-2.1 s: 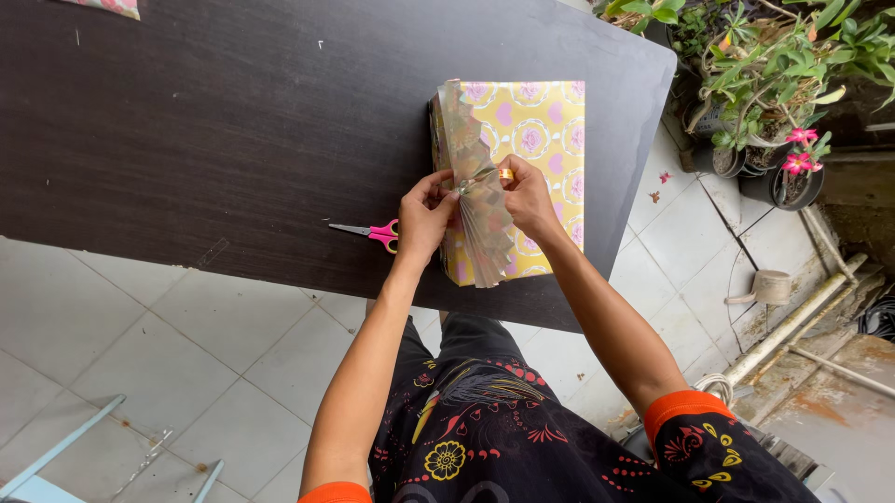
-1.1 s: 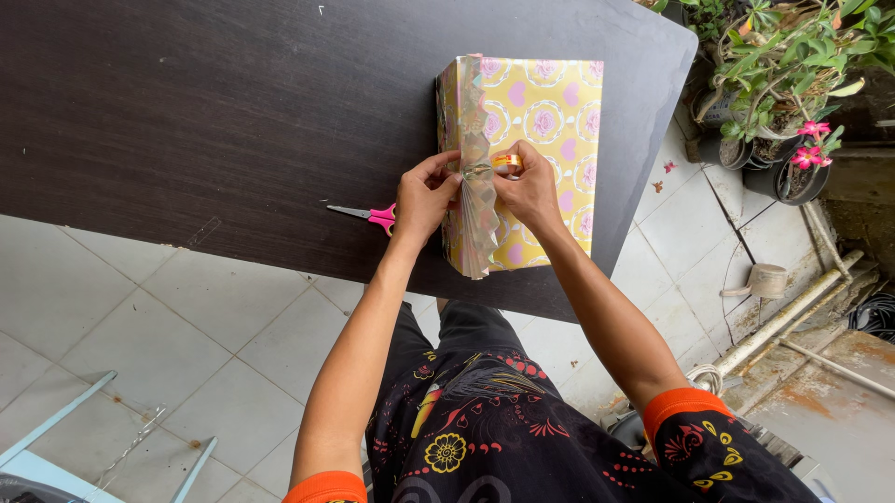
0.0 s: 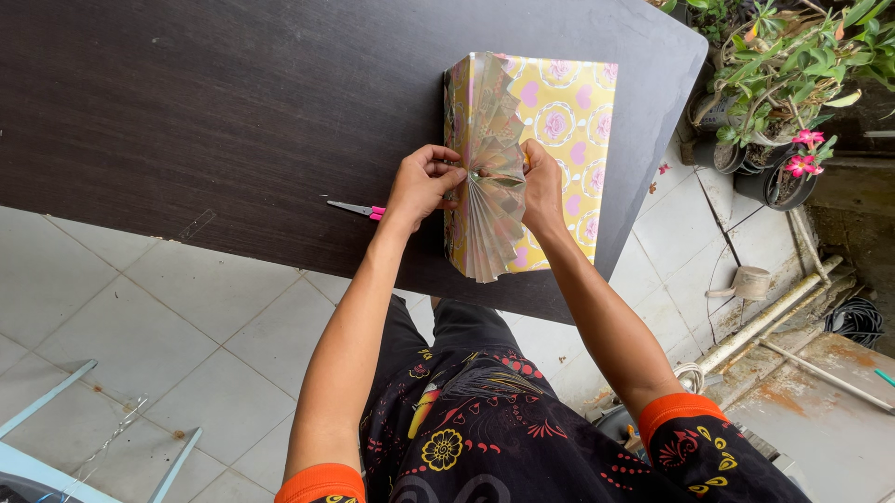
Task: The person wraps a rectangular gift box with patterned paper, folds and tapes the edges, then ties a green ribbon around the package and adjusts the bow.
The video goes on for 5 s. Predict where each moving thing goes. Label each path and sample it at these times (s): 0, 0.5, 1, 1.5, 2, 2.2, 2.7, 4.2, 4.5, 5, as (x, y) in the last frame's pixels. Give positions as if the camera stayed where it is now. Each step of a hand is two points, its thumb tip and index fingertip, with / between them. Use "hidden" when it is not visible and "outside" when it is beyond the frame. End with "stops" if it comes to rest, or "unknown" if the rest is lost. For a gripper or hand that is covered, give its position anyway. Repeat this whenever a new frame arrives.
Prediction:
pink-handled scissors: (371, 212) (371, 212) (371, 212) (371, 212) (371, 212) (371, 212) (371, 212) (327, 248) (384, 377) (414, 254)
small roll of clear tape: hidden hidden (520, 158) (534, 174) (538, 170) (535, 169) (526, 187) (391, 266) (391, 266) (419, 206)
pleated patterned paper fan: (491, 172) (493, 172) (479, 168) (464, 170) (470, 172) (469, 174) (355, 140) stops
left hand: (464, 171)/(460, 157) (465, 174)/(446, 160) (458, 171)/(444, 169) (455, 172)/(450, 165) (459, 173)/(452, 168) (459, 173)/(451, 168) (423, 204)/(419, 193) (313, 278)/(318, 268) (328, 307)/(332, 301) (401, 155)/(406, 146)
right hand: (485, 171)/(519, 172) (527, 157)/(524, 170) (489, 167)/(503, 167) (478, 175)/(495, 176) (475, 174)/(502, 174) (473, 173)/(501, 160) (494, 184)/(491, 165) (334, 259)/(344, 253) (395, 386)/(396, 361) (408, 274)/(418, 260)

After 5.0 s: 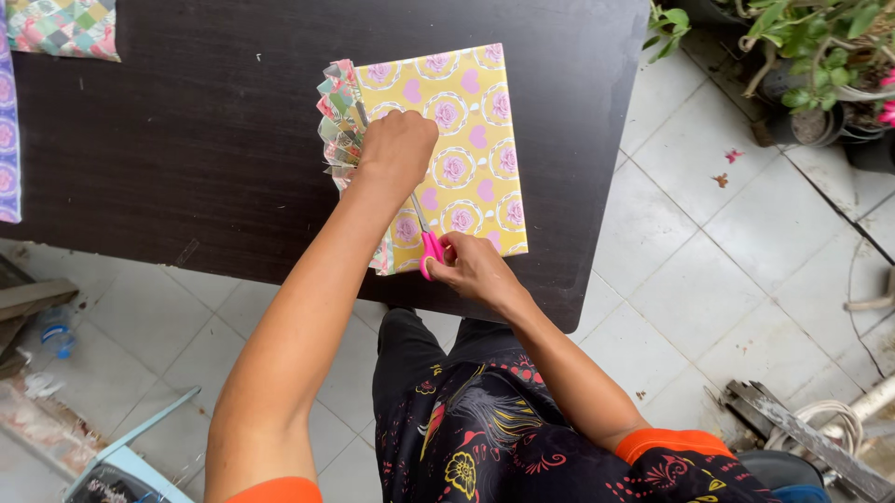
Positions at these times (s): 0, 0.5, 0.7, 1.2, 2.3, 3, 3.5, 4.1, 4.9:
pink-handled scissors: (427, 239) (428, 222) (431, 220) (434, 221) (440, 225) (505, 183) (499, 206) stops
small roll of clear tape: (394, 167) (429, 162) (434, 163) (430, 165) (453, 128) (441, 284) (466, 307) (393, 372) (336, 388)
left hand: (409, 155)/(412, 145) (416, 177)/(408, 153) (417, 180)/(410, 153) (420, 175)/(412, 154) (445, 135)/(430, 120) (429, 283)/(432, 272) (453, 300)/(463, 289) (408, 349)/(421, 340) (379, 350)/(393, 337)
right hand: (428, 263)/(440, 252) (420, 247)/(444, 248) (423, 244)/(449, 249) (426, 247)/(455, 246) (438, 250)/(456, 246) (512, 213)/(523, 206) (490, 315)/(477, 259) (438, 347)/(439, 340) (395, 370)/(388, 361)

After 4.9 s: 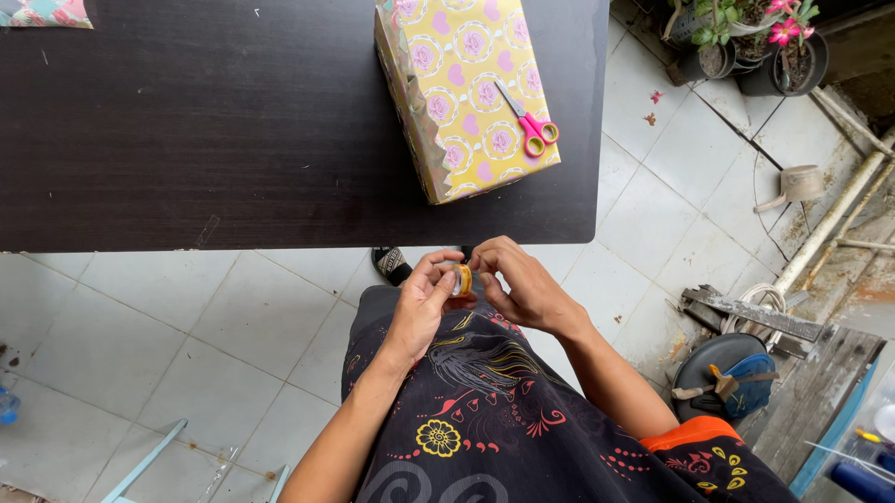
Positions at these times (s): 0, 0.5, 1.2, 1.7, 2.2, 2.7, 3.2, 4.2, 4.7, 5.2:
small roll of clear tape: (460, 281) (486, 279) (483, 243) (479, 211) (471, 205) (462, 209) (461, 206) (452, 204) (450, 211) (442, 195)
pleated patterned paper fan: (417, 95) (417, 95) (417, 95) (438, 114) (438, 110) (431, 110) (432, 110) (418, 108) stops
left hand: (452, 274)/(462, 261) (509, 307)/(482, 260) (494, 224)/(470, 228) (479, 192)/(447, 187) (461, 182)/(445, 178) (457, 189)/(446, 186) (458, 188)/(448, 180) (448, 191)/(434, 182) (446, 195)/(440, 190) (447, 198)/(447, 190)
right hand: (484, 278)/(482, 266) (503, 262)/(501, 251) (501, 224)/(496, 215) (490, 189)/(483, 178) (486, 185)/(480, 176) (477, 185)/(473, 174) (469, 177)/(465, 168) (450, 172)/(451, 158) (447, 168)/(448, 150) (446, 184)/(450, 154)

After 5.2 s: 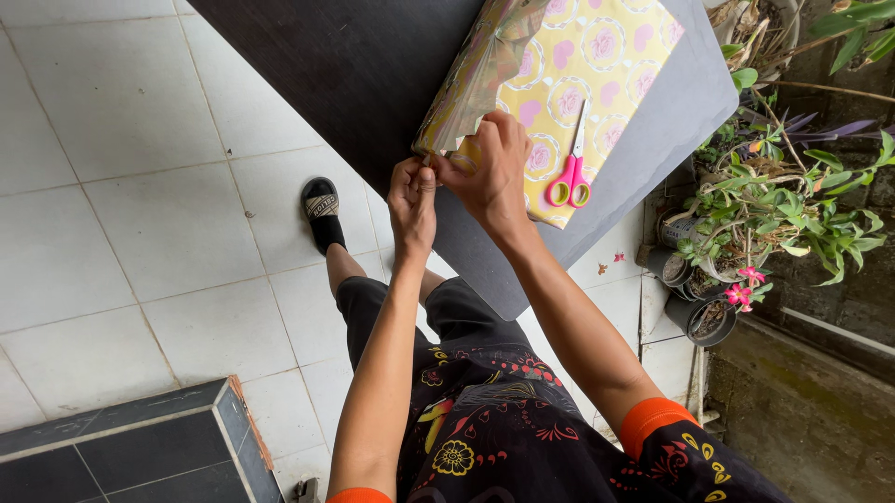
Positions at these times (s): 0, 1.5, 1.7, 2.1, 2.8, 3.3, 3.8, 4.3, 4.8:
gift box wrapped in yellow floral paper: (554, 89) (554, 89) (554, 89) (554, 89) (554, 89) (583, 90) (577, 120) (564, 114) (593, 83)
pink-handled scissors: (575, 159) (489, 213) (486, 209) (483, 208) (513, 242) (532, 242) (606, 166) (534, 185) (556, 120)
small roll of clear tape: (424, 165) (443, 166) (442, 165) (439, 165) (424, 190) (424, 185) (476, 240) (389, 127) outside
pleated patterned paper fan: (489, 53) (525, 50) stops
left hand: (427, 172)/(432, 165) (444, 177)/(445, 180) (444, 177)/(445, 180) (441, 178)/(442, 182) (454, 163)/(452, 156) (453, 162)/(447, 162) (507, 219)/(490, 231) (423, 103)/(402, 114) outside
right hand: (439, 159)/(473, 136) (500, 238)/(495, 218) (494, 234)/(490, 212) (492, 232)/(486, 210) (532, 268)/(519, 244) (544, 269)/(537, 241) (583, 193)/(602, 164) (533, 219)/(535, 193) (553, 150)/(568, 127)

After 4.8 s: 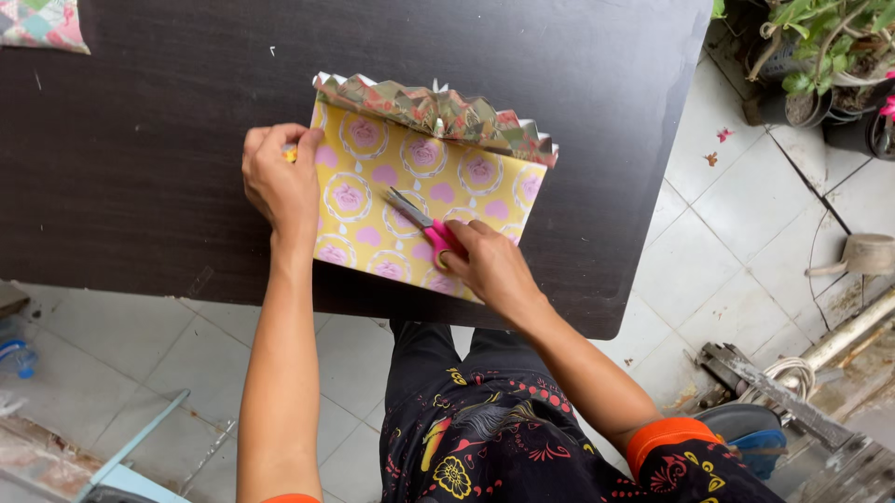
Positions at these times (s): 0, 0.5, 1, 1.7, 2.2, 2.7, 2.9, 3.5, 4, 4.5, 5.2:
gift box wrapped in yellow floral paper: (424, 203) (318, 177) stops
pink-handled scissors: (431, 229) (367, 211) stops
small roll of clear tape: (289, 154) (416, 207) hidden hidden (505, 271) (534, 346) (536, 367) (536, 373) (548, 336) (529, 266) (491, 167)
pleated patterned paper fan: (438, 115) (438, 115) (457, 141) (465, 194) (405, 359) stops
left hand: (316, 132)/(306, 137) (430, 182)/(423, 178) (492, 190)/(484, 157) (499, 193)/(486, 171) (523, 277)/(507, 263) (561, 372)/(548, 370) (565, 390)/(553, 387) (565, 387)/(551, 387) (553, 342)/(544, 326) (523, 246)/(524, 240) (461, 160)/(463, 159)
right hand: (442, 255)/(446, 225) (534, 176)/(543, 153) (499, 153)/(509, 159) (504, 154)/(508, 148) (540, 217)/(532, 207) (564, 353)/(564, 332) (568, 370)/(575, 362) (567, 366)/(573, 365) (562, 330)/(559, 322) (541, 253)/(531, 226) (484, 170)/(500, 172)

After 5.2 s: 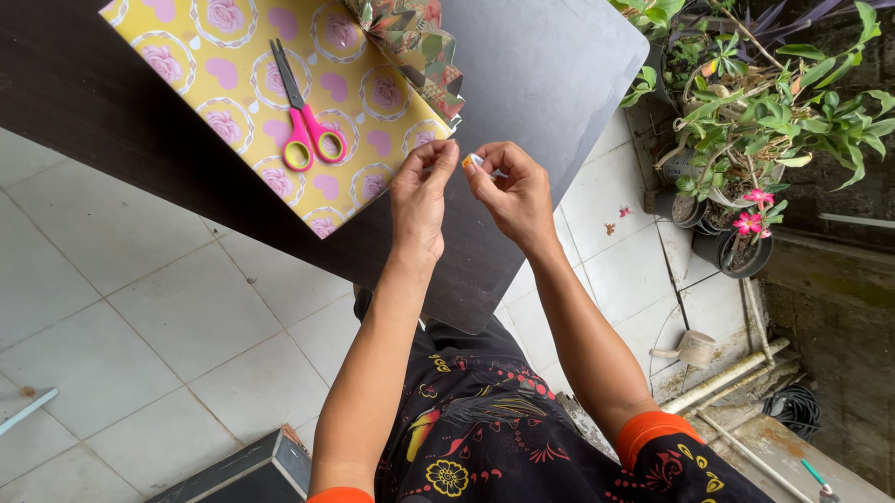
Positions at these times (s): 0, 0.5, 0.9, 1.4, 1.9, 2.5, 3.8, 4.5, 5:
small roll of clear tape: (475, 165) (476, 152) (477, 149) (474, 150) (471, 150) (473, 149) (472, 145) (480, 150) (502, 141)
pleated patterned paper fan: (417, 42) (422, 40) (418, 38) (415, 42) (419, 45) (426, 50) (457, 39) stops
left hand: (449, 145)/(450, 145) (443, 118)/(447, 121) (447, 118)/(450, 116) (446, 120)/(446, 120) (448, 120)/(432, 121) (447, 118)/(454, 127) (460, 150)/(449, 147) (465, 178)/(473, 138) (413, 176)/(401, 145)
right hand: (468, 165)/(481, 174) (466, 151)/(480, 165) (467, 147)/(479, 161) (462, 151)/(477, 164) (461, 152)/(476, 163) (471, 146)/(474, 160) (474, 148)/(472, 152) (478, 152)/(473, 151) (447, 184)/(450, 177)

